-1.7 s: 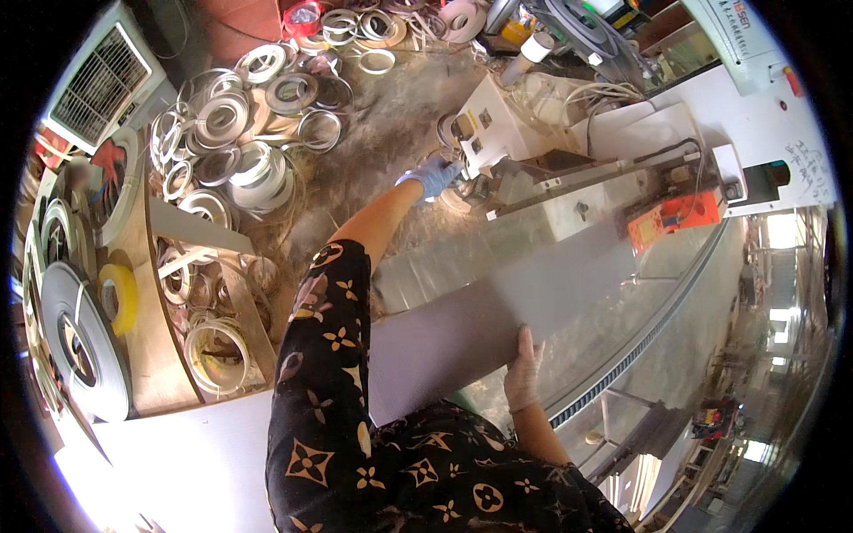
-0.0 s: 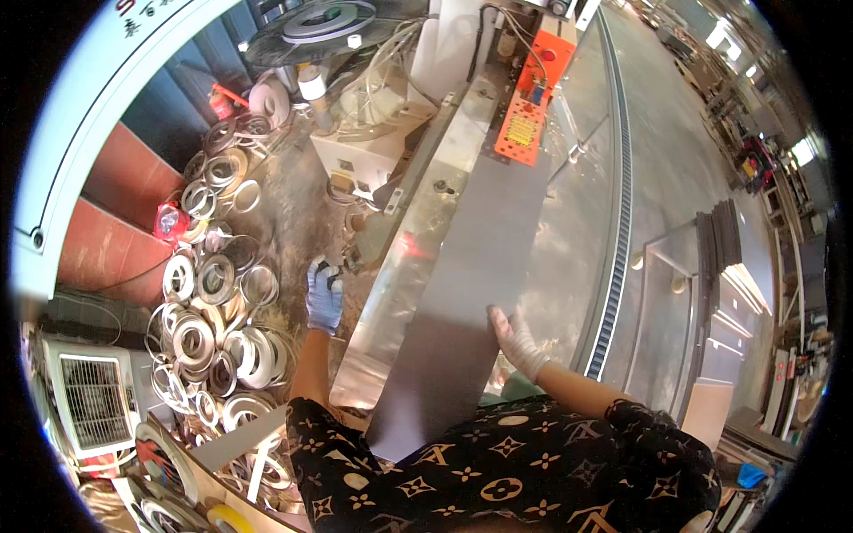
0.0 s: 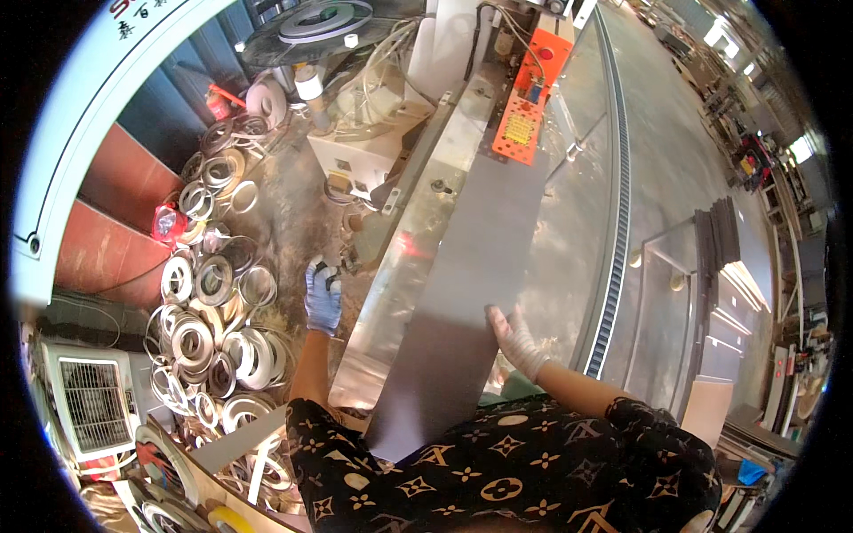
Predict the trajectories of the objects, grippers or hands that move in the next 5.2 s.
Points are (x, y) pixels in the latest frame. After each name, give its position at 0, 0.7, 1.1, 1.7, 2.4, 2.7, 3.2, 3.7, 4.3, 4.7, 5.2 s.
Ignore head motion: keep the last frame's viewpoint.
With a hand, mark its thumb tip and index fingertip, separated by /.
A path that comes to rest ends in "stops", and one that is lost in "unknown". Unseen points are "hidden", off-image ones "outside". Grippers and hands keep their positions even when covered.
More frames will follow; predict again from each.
long narrow gray panel: (467, 293) (474, 306) (468, 298) (480, 323) (564, 314) (558, 299) (568, 308) (561, 312) (543, 333) (543, 327) (531, 335)
left hand: (336, 278)/(331, 264) (341, 279)/(330, 258) (338, 282)/(327, 261) (352, 293)/(331, 268) (557, 274)/(558, 254) (521, 193)/(524, 181) (602, 201)/(582, 183) (485, 149)/(466, 138) (515, 303)/(508, 289) (514, 299)/(509, 300) (264, 205)/(249, 195)
right hand: (487, 317)/(499, 304) (495, 330)/(501, 317) (486, 319)/(495, 319) (505, 344)/(494, 334) (544, 390)/(526, 369) (525, 396)/(519, 372) (512, 410)/(507, 386) (522, 409)/(518, 389) (530, 388)/(514, 370) (525, 395)/(511, 371) (524, 394)/(513, 381)

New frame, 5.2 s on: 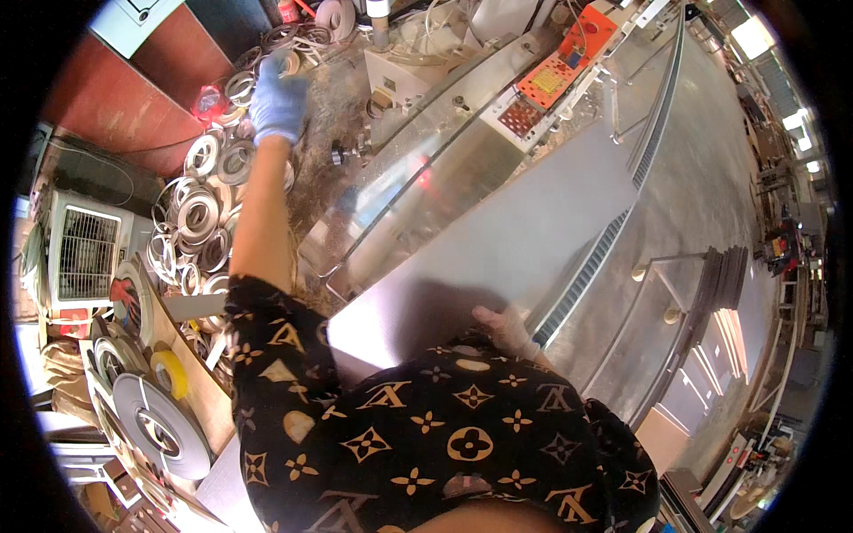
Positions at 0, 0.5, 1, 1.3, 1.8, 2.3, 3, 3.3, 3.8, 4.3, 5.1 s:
long narrow gray panel: (500, 253) (437, 220) (463, 233) (465, 237) (451, 226) (446, 197) (463, 157) (485, 149) (521, 126) (559, 101) hidden
left hand: (299, 67)/(289, 59) (287, 188)/(282, 176) (312, 213)/(308, 206) (311, 222)/(308, 217) (309, 254)/(305, 244) (324, 294)/(321, 287) (387, 296)/(335, 261) (437, 245)/(412, 210) (431, 223)/(424, 201) (387, 256)/(379, 243) (455, 416)/(440, 409)
right hand: (475, 308)/(471, 297) (465, 244)/(463, 235) (471, 282)/(465, 276) (478, 284)/(472, 280) (499, 227)/(495, 231) (491, 197)/(504, 205) (508, 181)/(520, 191) (535, 145)/(539, 149) (527, 184)/(526, 181) (545, 276)/(553, 263) (501, 322)/(493, 310)

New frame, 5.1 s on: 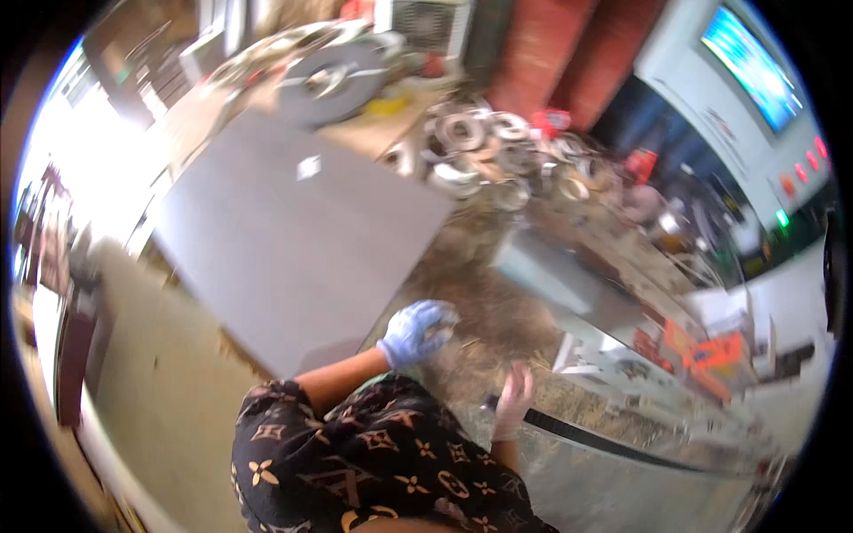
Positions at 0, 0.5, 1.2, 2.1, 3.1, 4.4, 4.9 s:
large gray panel with white label: (300, 240) (271, 254) (360, 334) (395, 336) (397, 331) (389, 329) (395, 326)
small edge banding scrap: hidden hidden hidden hidden (576, 285) (587, 260) hidden
left hand: (449, 334)/(454, 320) (276, 342)/(269, 326) (204, 306)/(185, 304) (228, 328)/(247, 327) (225, 324)/(242, 324) (218, 312)/(200, 308) (230, 281)/(227, 282)
right hand: (512, 373)/(517, 365) (355, 356)/(353, 351) (493, 456)/(490, 446) (555, 277)/(570, 291) (572, 289)/(575, 295) (590, 269)/(591, 268) (556, 285)/(552, 278)

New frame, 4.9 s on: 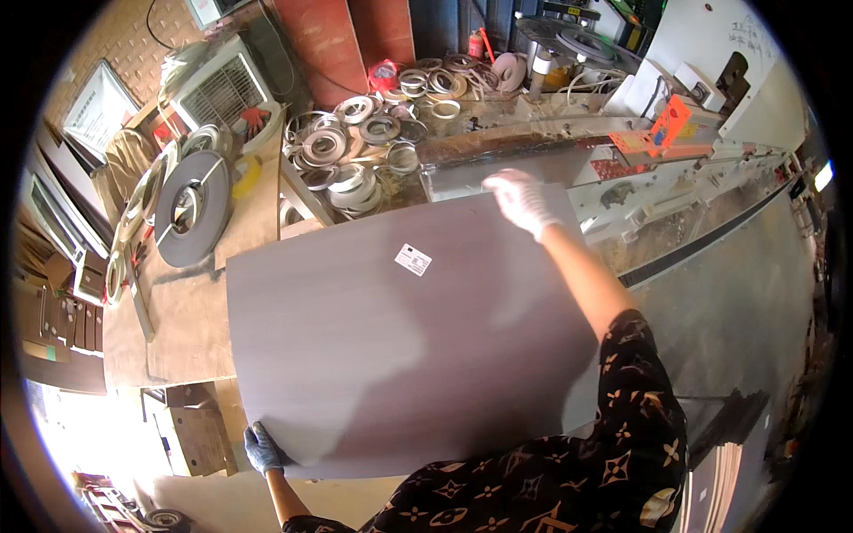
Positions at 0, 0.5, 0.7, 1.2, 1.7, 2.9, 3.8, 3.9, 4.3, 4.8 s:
large gray panel with white label: (407, 336) (409, 338) (405, 333) (491, 281) (530, 264) (559, 242) (577, 253) (588, 252) (620, 238) (657, 230)
left hand: (256, 422)/(255, 425) (259, 417)/(258, 423) (252, 414)/(263, 418) (333, 387)/(336, 379) (387, 369)/(385, 366) (465, 346)/(437, 332) (492, 369)/(492, 370) (509, 359)/(511, 362) (577, 332)/(573, 330) (496, 368)/(489, 361)
right hand: (499, 188)/(491, 185) (490, 199)/(493, 196) (489, 213)/(494, 194) (622, 345)/(640, 337) (603, 325)/(583, 326) (656, 297)/(635, 296) (672, 289)/(655, 285) (678, 288)/(664, 282) (682, 290)/(667, 286) (609, 376)/(594, 380)

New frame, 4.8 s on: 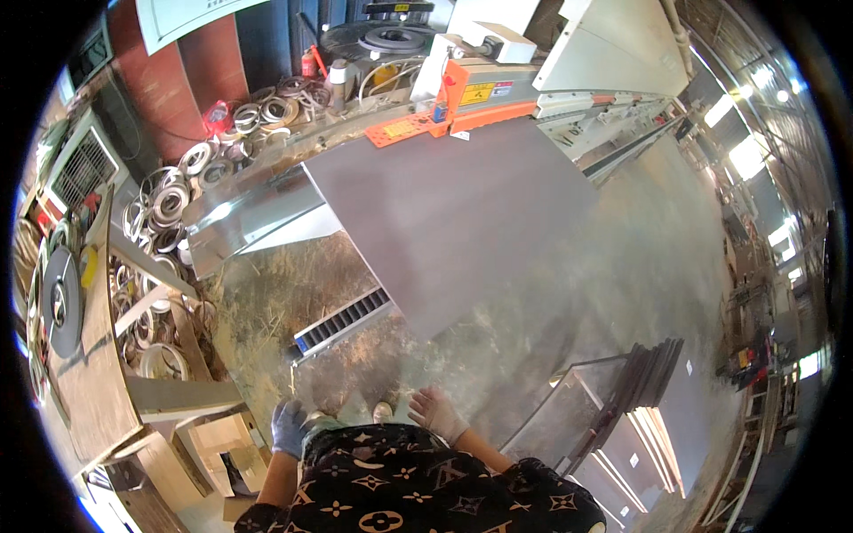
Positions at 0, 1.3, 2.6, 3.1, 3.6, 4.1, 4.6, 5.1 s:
large gray panel with white label: (453, 213) (573, 144) (625, 135) stops
left hand: (292, 403)/(289, 396) (558, 186)/(557, 174) (592, 323)/(581, 327) (484, 368)/(466, 374) (337, 401)/(319, 401) (205, 391)/(193, 381) (189, 344)/(186, 337) (185, 240)/(178, 222)
right hand: (432, 385)/(419, 390) (592, 279)/(586, 286) (538, 285)/(534, 287) (434, 279)/(428, 281) (291, 236)/(285, 240) outside outside (285, 143)/(281, 117)

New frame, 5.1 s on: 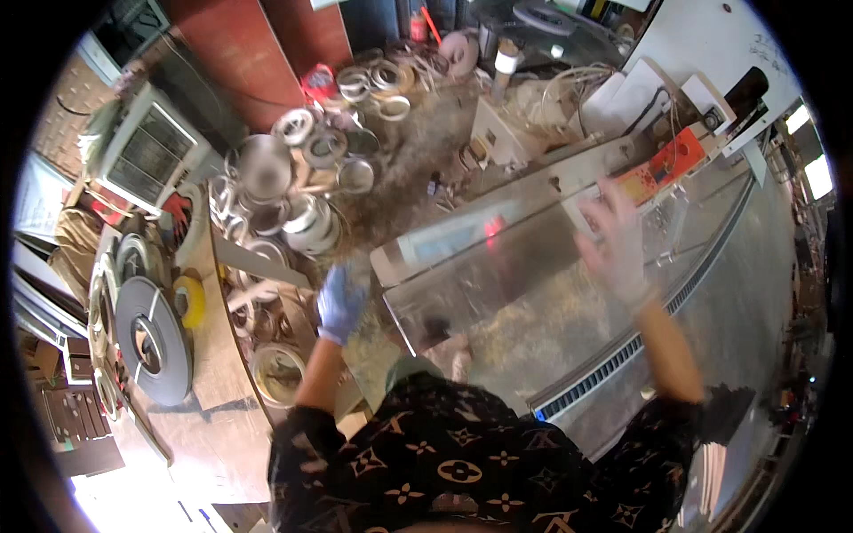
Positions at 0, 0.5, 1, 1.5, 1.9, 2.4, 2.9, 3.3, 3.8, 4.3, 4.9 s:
black adjustment knob: (435, 184) (420, 184) (420, 189) (434, 187) (428, 186) (424, 185) (423, 185) (422, 189) (417, 183) hidden hidden
left hand: (358, 296)/(341, 271) (434, 192)/(426, 173) (432, 178)/(425, 187) (445, 180)/(443, 186) (442, 178)/(438, 186) (442, 193)/(437, 181) (440, 183)/(435, 191) (441, 180)/(436, 196) (430, 179)/(428, 182) (446, 143)/(443, 134) (591, 404)/(602, 389)
right hand: (579, 233)/(580, 199) (560, 404)/(584, 402) (551, 409)/(578, 409) (545, 419)/(572, 420) (544, 414)/(571, 415) (547, 418)/(572, 418) (546, 415)/(572, 416) (544, 413)/(570, 413) (541, 409)/(567, 410) (536, 393)/(561, 392) (572, 502)/(566, 502)

